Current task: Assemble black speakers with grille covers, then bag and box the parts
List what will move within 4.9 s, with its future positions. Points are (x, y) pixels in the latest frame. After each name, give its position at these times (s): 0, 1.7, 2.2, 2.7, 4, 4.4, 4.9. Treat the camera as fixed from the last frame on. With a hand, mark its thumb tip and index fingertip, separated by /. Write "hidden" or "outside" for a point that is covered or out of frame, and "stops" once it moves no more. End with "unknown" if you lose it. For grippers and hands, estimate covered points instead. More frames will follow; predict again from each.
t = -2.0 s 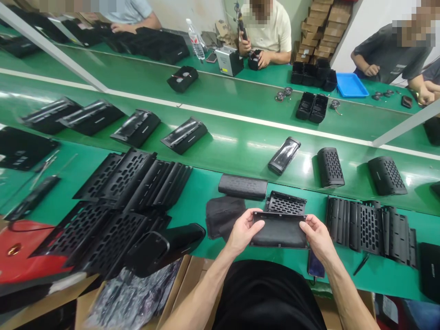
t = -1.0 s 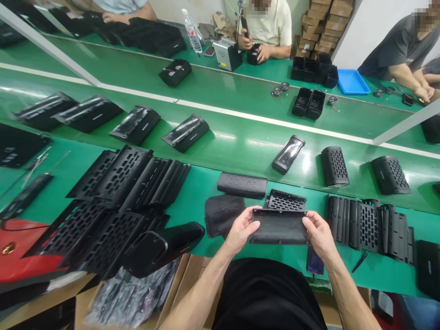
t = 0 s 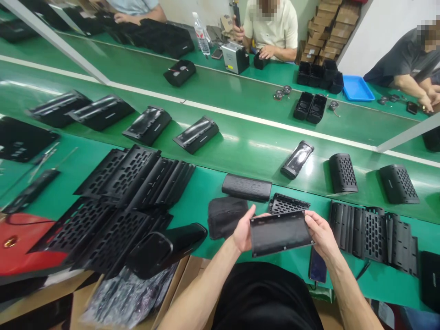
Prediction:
black perforated grille cover: (280, 233) (264, 216) (246, 193) (263, 195) (296, 210) (309, 229) (306, 225)
black speaker body: (297, 159) (303, 159) (289, 149) (297, 181) (304, 205) (315, 225) (313, 214)
left hand: (256, 206)/(273, 218) (250, 208)/(267, 215) (230, 182)/(257, 185) (249, 192)/(271, 186) (277, 209)/(285, 180) (259, 226)/(274, 162) (255, 208)/(274, 181)
right hand: (305, 215)/(302, 214) (309, 161)/(311, 167) (284, 147)/(297, 145) (305, 185)/(312, 162) (307, 232)/(345, 209) (326, 246)/(349, 210) (325, 251)/(357, 192)

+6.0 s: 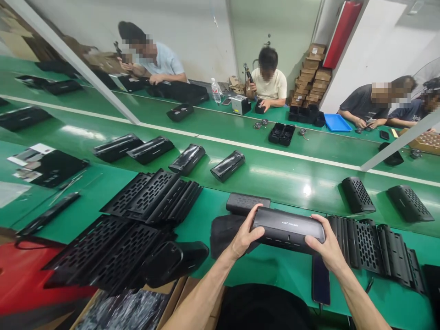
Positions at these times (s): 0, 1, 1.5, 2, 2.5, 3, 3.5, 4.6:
black perforated grille cover: (286, 241) (290, 243) (299, 196) (306, 188) (312, 181) stops
black speaker body: (287, 228) (290, 242) (298, 197) (305, 189) (311, 182) stops
black mesh fabric sheet: hidden hidden (243, 233) (242, 245) (246, 246) (253, 253) (265, 253) (282, 257)
left hand: (263, 230)/(263, 205) (266, 235)/(265, 220) (250, 228)/(248, 221) (255, 255)/(255, 258) (236, 260)/(236, 257) (243, 259)/(239, 252) (251, 251)/(247, 237) (255, 256)/(264, 259)
right hand: (306, 235)/(310, 217) (311, 245)/(309, 231) (316, 206)/(318, 202) unknown

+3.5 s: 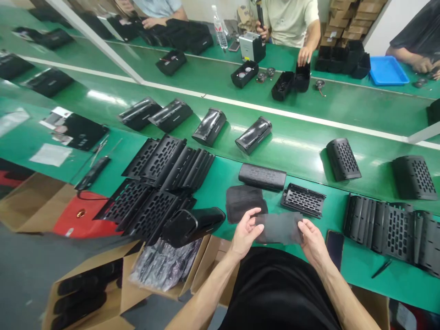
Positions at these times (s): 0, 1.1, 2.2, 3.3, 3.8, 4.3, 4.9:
black mesh fabric sheet: (278, 228) (297, 237) (299, 231) (304, 204) (307, 205) (305, 218) (302, 219)
black perforated grille cover: (303, 200) (303, 200) (303, 200) (303, 200) (307, 205) (305, 217) (302, 216)
left hand: (264, 225)/(260, 210) (269, 234)/(278, 238) (284, 218)/(285, 213) (290, 200)/(296, 196) (291, 199)/(294, 196) unknown
right hand: (298, 221)/(297, 223) (323, 237)/(321, 239) (318, 233)/(323, 234) (318, 202)/(322, 203) (326, 202)/(327, 207) (328, 215)/(330, 218) (307, 210)/(303, 209)

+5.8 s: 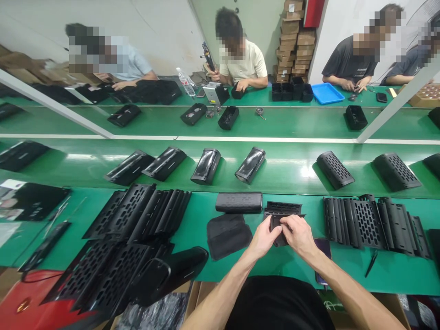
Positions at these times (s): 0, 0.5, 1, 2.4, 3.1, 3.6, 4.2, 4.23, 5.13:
black mesh fabric sheet: (279, 231) (279, 231) (278, 231) (286, 233) (283, 236) (282, 236) (285, 234) (285, 234) (282, 243)
black perforated grille cover: (279, 229) (279, 230) (278, 230) (288, 230) (285, 232) (284, 232) (285, 232) (285, 232) (282, 242)
left hand: (281, 228)/(283, 220) (281, 226)/(283, 220) (281, 225)/(283, 220) (277, 226)/(279, 220) (277, 221)/(280, 220) (275, 219)/(279, 217) (271, 219)/(275, 215) (271, 219)/(275, 215) (262, 233)/(269, 223)
right hand: (284, 224)/(280, 224) (283, 224)/(280, 225) (284, 224)/(279, 222) (297, 219)/(300, 209) (289, 220)/(290, 222) (291, 222)/(288, 220) (301, 223)/(301, 225) (302, 224)/(301, 228) (305, 235)/(299, 227)

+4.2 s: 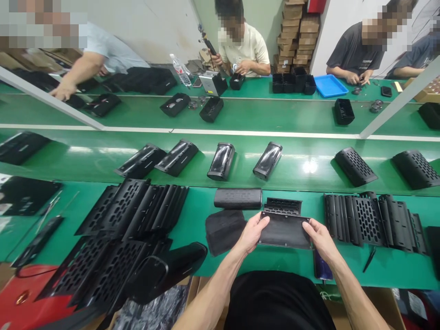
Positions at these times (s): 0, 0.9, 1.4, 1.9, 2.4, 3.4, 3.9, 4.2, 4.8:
black mesh fabric sheet: (285, 231) (282, 241) (282, 239) (281, 237) (280, 236) (224, 208) (236, 208) (248, 212) hidden
black perforated grille cover: (285, 229) (282, 239) (282, 237) (281, 235) (280, 235) (224, 208) (236, 208) (248, 212) (257, 225)
black speaker body: (268, 160) (268, 160) (268, 160) (268, 160) (268, 160) (265, 154) (298, 162) (286, 178) (242, 236)
left hand: (271, 216)/(275, 212) (262, 231)/(269, 220) (262, 228)/(267, 220) (262, 221)/(267, 216) (252, 215)/(265, 219) (207, 196)/(238, 190) (219, 195)/(246, 190) (227, 201)/(260, 194) (243, 216)/(272, 199)
right hand: (302, 221)/(301, 225) (306, 233)/(299, 224) (304, 230)/(297, 223) (303, 226)/(295, 223) (303, 221)/(297, 224) (270, 154)/(275, 157) (325, 168)/(312, 155) unknown

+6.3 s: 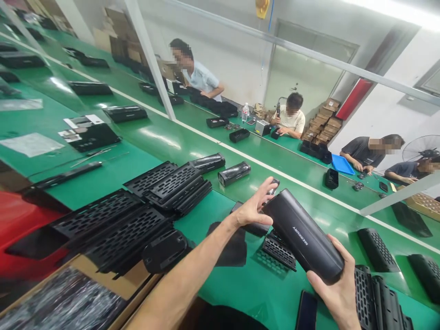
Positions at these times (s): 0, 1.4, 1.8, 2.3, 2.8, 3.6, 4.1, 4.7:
black perforated grille cover: (298, 245) (293, 272) (277, 284) (283, 301) (279, 302) (280, 302) (283, 294) (316, 211)
black speaker body: (304, 236) (298, 270) (288, 271) (300, 281) (294, 286) (293, 296) (294, 286) (315, 211)
left hand: (274, 224)/(275, 180) (271, 264)/(272, 268) (278, 282)/(277, 244) (268, 276)/(266, 249) (268, 272)/(263, 253) (270, 268)/(266, 267) (266, 271)/(265, 257) (232, 257)/(230, 263)
right hand: (310, 265)/(332, 240) (299, 272)/(304, 249) (283, 309)/(288, 253) (308, 317)/(314, 282) (305, 302)/(309, 282) (311, 305)/(304, 295) (309, 313)/(308, 291) (321, 221)/(321, 224)

